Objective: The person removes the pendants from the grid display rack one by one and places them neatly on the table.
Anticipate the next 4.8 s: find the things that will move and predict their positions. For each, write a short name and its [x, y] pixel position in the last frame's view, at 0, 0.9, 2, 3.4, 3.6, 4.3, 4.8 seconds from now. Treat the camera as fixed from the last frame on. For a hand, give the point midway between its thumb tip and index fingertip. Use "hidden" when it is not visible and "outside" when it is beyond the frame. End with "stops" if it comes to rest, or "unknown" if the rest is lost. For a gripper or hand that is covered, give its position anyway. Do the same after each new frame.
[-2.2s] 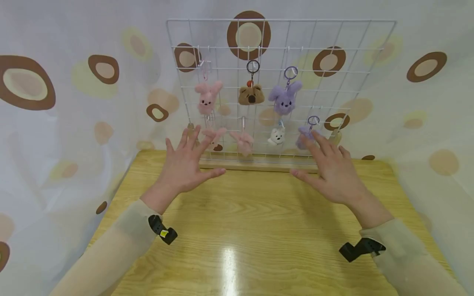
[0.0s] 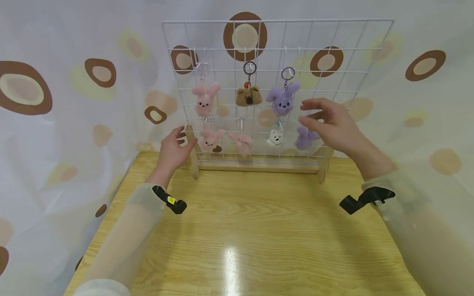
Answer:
right hand: [303, 113] [301, 102] [298, 90] [291, 84] [292, 82] [295, 80] [299, 82]

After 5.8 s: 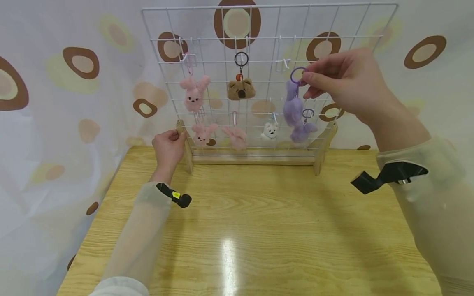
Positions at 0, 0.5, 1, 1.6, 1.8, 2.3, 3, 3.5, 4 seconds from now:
purple plush bunny keychain: [293, 109] [298, 133] [302, 153] [306, 169] [303, 173] [300, 183] [299, 197] [298, 192] [297, 191]
right hand: [307, 81] [313, 108] [318, 133] [317, 152] [316, 158] [314, 170] [314, 184] [308, 177] [305, 172]

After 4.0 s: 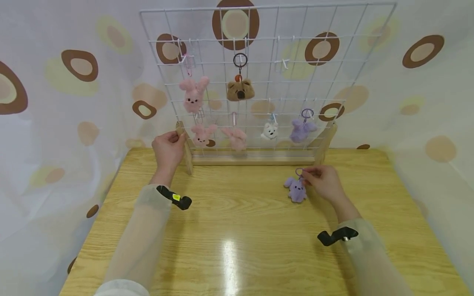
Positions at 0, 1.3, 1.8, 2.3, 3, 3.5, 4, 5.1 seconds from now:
right hand: [305, 172] [299, 169] [301, 167] [299, 162] [306, 146] [304, 134] [293, 122] [271, 105]

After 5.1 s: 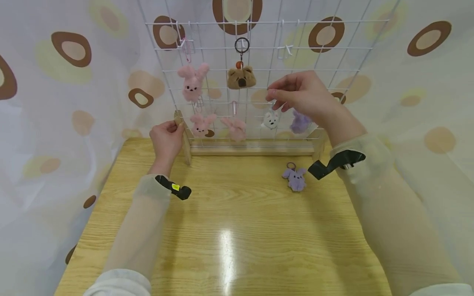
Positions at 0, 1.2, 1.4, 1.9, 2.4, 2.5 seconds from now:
right hand: [273, 94] [249, 75] [246, 72] [248, 63] [248, 57] [247, 57]

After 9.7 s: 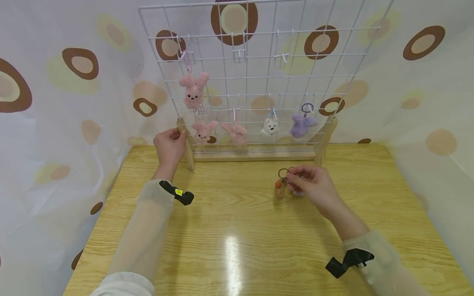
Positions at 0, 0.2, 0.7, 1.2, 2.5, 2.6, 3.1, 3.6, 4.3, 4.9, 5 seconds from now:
brown plush capybara keychain: [280, 191] [281, 193] [273, 196] [267, 190] [265, 183] stops
right hand: [290, 174] [291, 177] [284, 180] [278, 175] [273, 165] [273, 164] [271, 164] [272, 163] [274, 156] [269, 150] [268, 147]

